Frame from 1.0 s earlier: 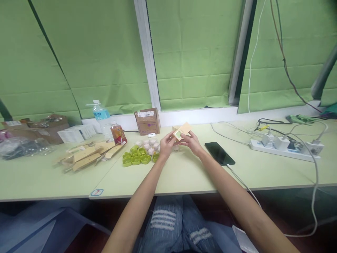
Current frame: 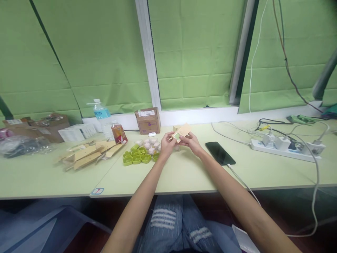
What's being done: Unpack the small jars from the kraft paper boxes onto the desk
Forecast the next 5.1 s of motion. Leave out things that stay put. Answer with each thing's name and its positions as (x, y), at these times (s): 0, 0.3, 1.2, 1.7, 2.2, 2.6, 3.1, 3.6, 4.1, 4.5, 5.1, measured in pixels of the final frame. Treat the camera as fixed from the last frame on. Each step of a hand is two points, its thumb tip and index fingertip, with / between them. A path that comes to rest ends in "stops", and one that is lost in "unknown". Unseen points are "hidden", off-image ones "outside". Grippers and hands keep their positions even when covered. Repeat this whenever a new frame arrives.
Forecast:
kraft paper box with green label: (182, 131) (181, 132) (184, 132) (184, 131) (183, 132) (182, 131) (181, 132) (183, 133) (146, 127) (89, 146) (90, 148)
left hand: (179, 137)/(175, 133) (178, 139)/(175, 133) (180, 137)/(178, 131) (179, 138)/(178, 133) (179, 140)/(180, 136) (180, 137)/(176, 132) (181, 141)/(175, 131) (184, 139)/(181, 136) (144, 135)/(143, 134) (103, 144)/(95, 143) (142, 158)/(149, 153)
right hand: (179, 137)/(180, 133) (179, 138)/(180, 132) (182, 135)/(183, 132) (184, 132)/(184, 132) (183, 133)/(183, 133) (183, 132)/(182, 130) (178, 134)/(178, 131) (181, 136)/(181, 134) (182, 135)/(181, 134) (185, 137)/(182, 135) (177, 134)/(183, 127)

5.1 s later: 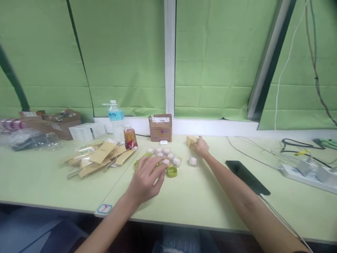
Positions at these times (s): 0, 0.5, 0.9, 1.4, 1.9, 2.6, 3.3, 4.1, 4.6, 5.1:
kraft paper box with green label: (193, 144) (203, 143) (206, 154) (204, 154) (202, 156) (201, 155) (201, 155) (205, 153) (203, 152) (205, 149)
green plastic jar base: hidden hidden hidden hidden hidden hidden hidden (197, 151) (188, 150) (183, 149)
left hand: (161, 172)/(170, 168) (195, 150)/(202, 142) (204, 161)/(212, 150) (201, 154)/(197, 148) (200, 157)/(199, 150) (197, 155)/(195, 159) (197, 158)/(199, 151) (191, 149)/(193, 149) (184, 148)/(185, 148) (179, 147)/(180, 148)
right hand: (191, 144)/(198, 137) (202, 148)/(206, 128) (208, 159)/(207, 136) (200, 159)/(199, 148) (199, 162)/(197, 151) (200, 161)/(198, 149) (202, 160)/(199, 149) (203, 159)/(202, 147) (210, 157)/(202, 146) (214, 154)/(202, 145)

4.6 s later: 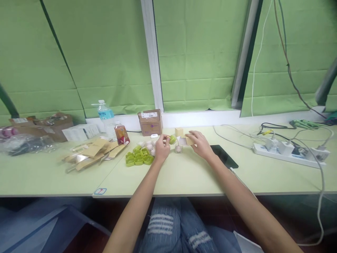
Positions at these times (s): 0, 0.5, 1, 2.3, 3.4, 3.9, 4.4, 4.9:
small clear plastic jar: hidden (175, 156) (172, 179) (178, 149) (180, 144) (178, 143) stops
left hand: (169, 138)/(170, 139) (164, 138)/(165, 139) (166, 139)/(167, 139) (172, 142)/(171, 143) (180, 140)/(180, 138) (177, 142)/(181, 138) (174, 144)/(178, 140) (174, 140)/(178, 140)
right hand: (193, 144)/(185, 136) (195, 141)/(185, 135) (189, 142)/(197, 132) (175, 153)/(179, 142) (180, 146)/(176, 137) (179, 146)/(176, 138) (177, 146)/(173, 139) (176, 145)/(173, 139)

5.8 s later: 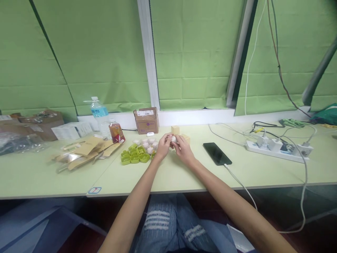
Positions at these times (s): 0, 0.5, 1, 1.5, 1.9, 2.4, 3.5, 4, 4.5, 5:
green plastic jar base: (170, 139) (163, 136) (174, 139) (175, 140) (176, 139) (177, 143) (176, 141) (177, 141) (163, 135) (163, 138)
small clear plastic jar: (174, 139) (172, 146) (172, 145) stops
left hand: (174, 135)/(175, 136) (167, 135)/(162, 133) (178, 140)/(172, 134) (173, 135)/(174, 137) (173, 135)/(174, 136) (175, 142)/(176, 143) (176, 137)/(177, 138) (177, 138)/(179, 145) (165, 137)/(164, 133) (174, 143)/(171, 141)
right hand: (174, 142)/(171, 136) (172, 148)/(169, 142) (173, 144)/(173, 133) (174, 144)/(173, 134) (175, 143)/(174, 133) (177, 147)/(173, 138) (175, 144)/(175, 136) (179, 142)/(176, 142) (166, 132)/(164, 132) (151, 135)/(146, 135)

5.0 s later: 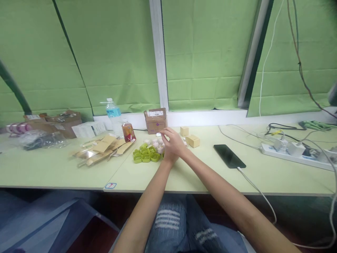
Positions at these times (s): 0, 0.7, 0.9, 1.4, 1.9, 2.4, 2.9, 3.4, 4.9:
kraft paper box with green label: (193, 141) (191, 140) (192, 141) (195, 139) (187, 135) (185, 135) (187, 137) (192, 141) (189, 143)
green plastic jar base: (174, 138) (174, 142) (174, 145) (175, 149) hidden hidden hidden hidden hidden
left hand: (184, 143)/(180, 141) (177, 143)/(176, 139) (178, 143)/(179, 145) (180, 145)/(177, 151) (191, 146)/(183, 130) (184, 142)/(182, 132) (190, 142)/(185, 135) (188, 146)/(194, 136) (184, 143)/(185, 142)
right hand: (162, 135)/(157, 135) (193, 145)/(193, 137) (194, 143)/(195, 139) (198, 142)/(200, 136) (189, 137)/(189, 137) (190, 137)/(190, 132) (187, 143)/(186, 130) (191, 148)/(188, 138) (188, 146)/(185, 138)

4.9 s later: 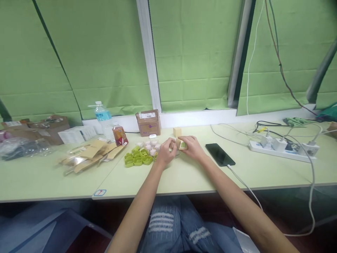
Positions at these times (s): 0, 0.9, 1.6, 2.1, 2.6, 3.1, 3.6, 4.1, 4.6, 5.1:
kraft paper box with green label: (181, 144) (180, 142) (178, 141) (179, 143) (178, 148) (175, 141) (87, 144) (89, 158) (88, 156) (84, 156)
left hand: (176, 144)/(177, 143) (175, 145)/(179, 142) (177, 142)/(169, 130) (177, 142)/(173, 141) (167, 134)/(171, 141) (173, 138)/(173, 139) (94, 140)/(96, 133) (111, 157)/(107, 158) (114, 158)/(107, 153) (105, 154)/(104, 147)
right hand: (180, 147)/(177, 139) (179, 145)/(179, 138) (176, 148)/(181, 140) (176, 146)/(183, 144) (179, 143)/(184, 146) (180, 138)/(177, 141) (179, 142)/(179, 149) (181, 141)/(182, 150) (182, 134)/(182, 133) (173, 133)/(179, 131)

